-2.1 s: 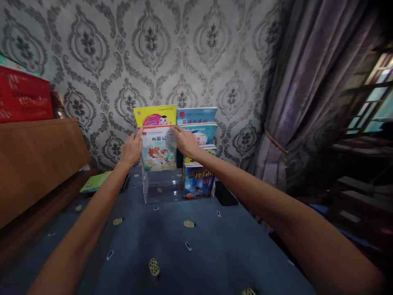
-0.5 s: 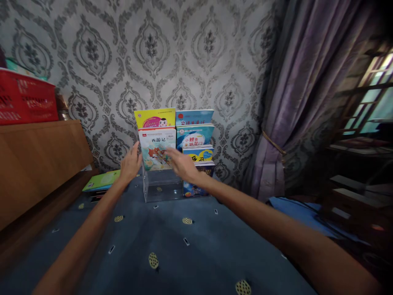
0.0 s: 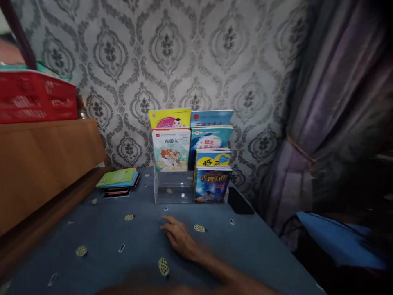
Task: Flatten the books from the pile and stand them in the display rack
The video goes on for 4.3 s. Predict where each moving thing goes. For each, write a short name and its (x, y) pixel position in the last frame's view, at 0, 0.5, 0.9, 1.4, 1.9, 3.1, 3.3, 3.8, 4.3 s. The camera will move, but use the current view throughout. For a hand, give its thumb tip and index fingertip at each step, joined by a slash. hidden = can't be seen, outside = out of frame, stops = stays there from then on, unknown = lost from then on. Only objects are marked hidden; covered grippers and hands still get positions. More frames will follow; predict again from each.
green paperback with guitar-playing boy on the cover: (117, 177) (117, 177) (117, 176) (115, 183) (115, 188) (132, 216) (134, 217) (144, 231) (155, 236)

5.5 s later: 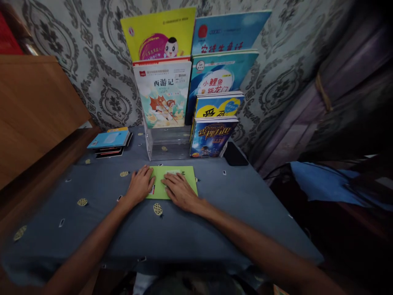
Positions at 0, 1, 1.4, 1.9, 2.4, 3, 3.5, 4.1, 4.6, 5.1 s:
left hand: (153, 177)/(154, 170) (153, 177)/(155, 170) (180, 184)/(185, 177) (196, 195)/(199, 187) (196, 207)/(202, 195) (150, 201)/(155, 186) (151, 197)/(155, 183) (169, 201)/(170, 184) (162, 183)/(160, 188) (151, 167)/(155, 172)
right hand: (166, 189)/(158, 183) (187, 178)/(183, 170) (194, 170)/(186, 164) (194, 168)/(186, 163) (193, 169)/(186, 163) (187, 182)/(183, 170) (187, 182)/(184, 172) (186, 182)/(182, 172) (197, 166)/(186, 175) (189, 179)/(181, 175)

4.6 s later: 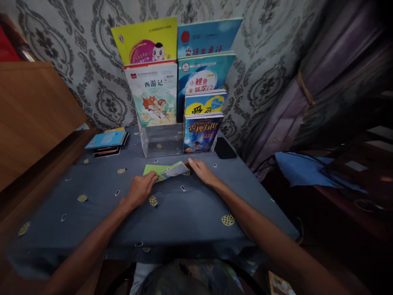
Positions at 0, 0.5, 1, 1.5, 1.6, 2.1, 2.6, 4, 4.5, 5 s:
green paperback with guitar-playing boy on the cover: (166, 171) (162, 170) (166, 182) stops
left hand: (157, 176)/(155, 181) (146, 161)/(150, 166) (149, 175)/(151, 175) (153, 170)/(156, 165) (154, 170)/(158, 165) (168, 168)/(174, 163) (175, 167)/(181, 162) (169, 211)/(185, 205) (152, 214)/(168, 204) (147, 207)/(154, 195)
right hand: (188, 158)/(180, 168) (181, 170)/(174, 167) (182, 167)/(180, 168) (181, 172)/(177, 169) (182, 171)/(177, 169) (185, 170)/(179, 161) (186, 170)/(181, 158) (180, 175)/(177, 165) (177, 179)/(175, 170) (177, 178)/(174, 171)

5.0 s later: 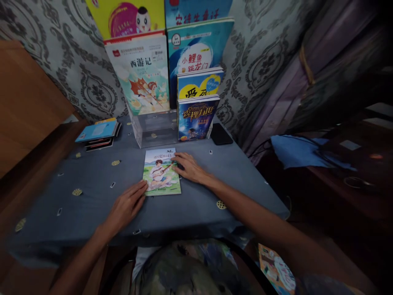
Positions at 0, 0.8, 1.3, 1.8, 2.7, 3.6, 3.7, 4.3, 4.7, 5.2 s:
green paperback with guitar-playing boy on the cover: (161, 171) (162, 171) (159, 171) (159, 172) (150, 171) (152, 172) (152, 172) (151, 170) (148, 173) (142, 174)
left hand: (143, 197)/(150, 185) (168, 169)/(162, 165) (180, 173)/(172, 167) (178, 172)/(174, 170) (167, 175)/(160, 172) (164, 172)/(160, 175) (163, 173)/(160, 175) (159, 181)/(156, 169) (159, 195)/(151, 178) (151, 202)/(152, 187)
right hand: (173, 167)/(170, 160) (174, 161)/(170, 154) (176, 159)/(170, 154) (181, 157)/(172, 152) (180, 159)/(170, 155) (181, 156)/(172, 147) (180, 157)/(171, 148) (176, 165)/(168, 160) (172, 170)/(164, 165) (164, 167)/(157, 161)

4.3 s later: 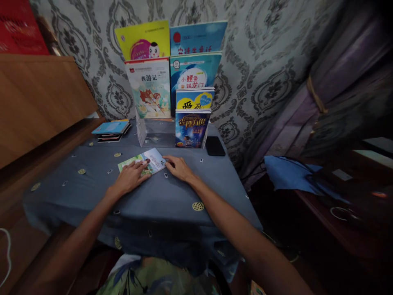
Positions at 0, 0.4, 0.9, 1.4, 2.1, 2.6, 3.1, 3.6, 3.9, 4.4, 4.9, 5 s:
green paperback with guitar-playing boy on the cover: (143, 164) (140, 165) (136, 166) (135, 161) (136, 157) (135, 156) (135, 157) (136, 159) (135, 157) (137, 162) stops
left hand: (148, 174)/(149, 165) (144, 185)/(142, 171) (137, 190)/(141, 179) (138, 179)/(144, 173) (140, 170)/(144, 171) (140, 171)/(143, 171) (143, 165)/(148, 160) (151, 155)/(154, 150) (146, 166)/(152, 158) (133, 162)/(131, 154) (127, 155)/(127, 153) (127, 155)/(127, 153)
right hand: (166, 164)/(160, 158) (161, 167)/(156, 162) (156, 164)/(152, 159) (152, 157)/(148, 152) (153, 155)/(147, 153) (149, 163)/(144, 164) (144, 176)/(140, 176) (145, 175)/(141, 176) (145, 176)/(141, 177) (146, 168)/(143, 163) (147, 169)/(144, 159) (148, 166)/(146, 156)

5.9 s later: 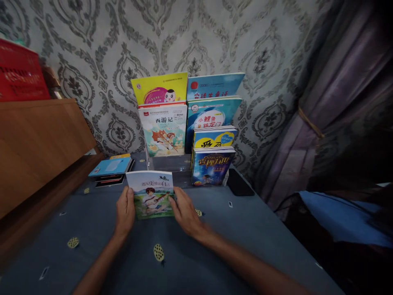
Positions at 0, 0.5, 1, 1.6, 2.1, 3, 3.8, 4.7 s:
green paperback with guitar-playing boy on the cover: (152, 195) (160, 160) (167, 142) (163, 153) (163, 151) (164, 151) (163, 154) (163, 156)
left hand: (132, 188)/(134, 198) (139, 157)/(140, 168) (146, 137)/(146, 148) (146, 146)/(147, 152) (148, 150)/(148, 148) (148, 149)/(148, 146) (145, 146)/(147, 147) (143, 145)/(145, 153)
right hand: (170, 197)/(165, 192) (180, 161)/(175, 156) (184, 146)/(181, 146) (179, 152)/(174, 147) (179, 155)/(180, 139) (179, 156)/(179, 139) (181, 152)/(178, 137) (183, 148)/(179, 134)

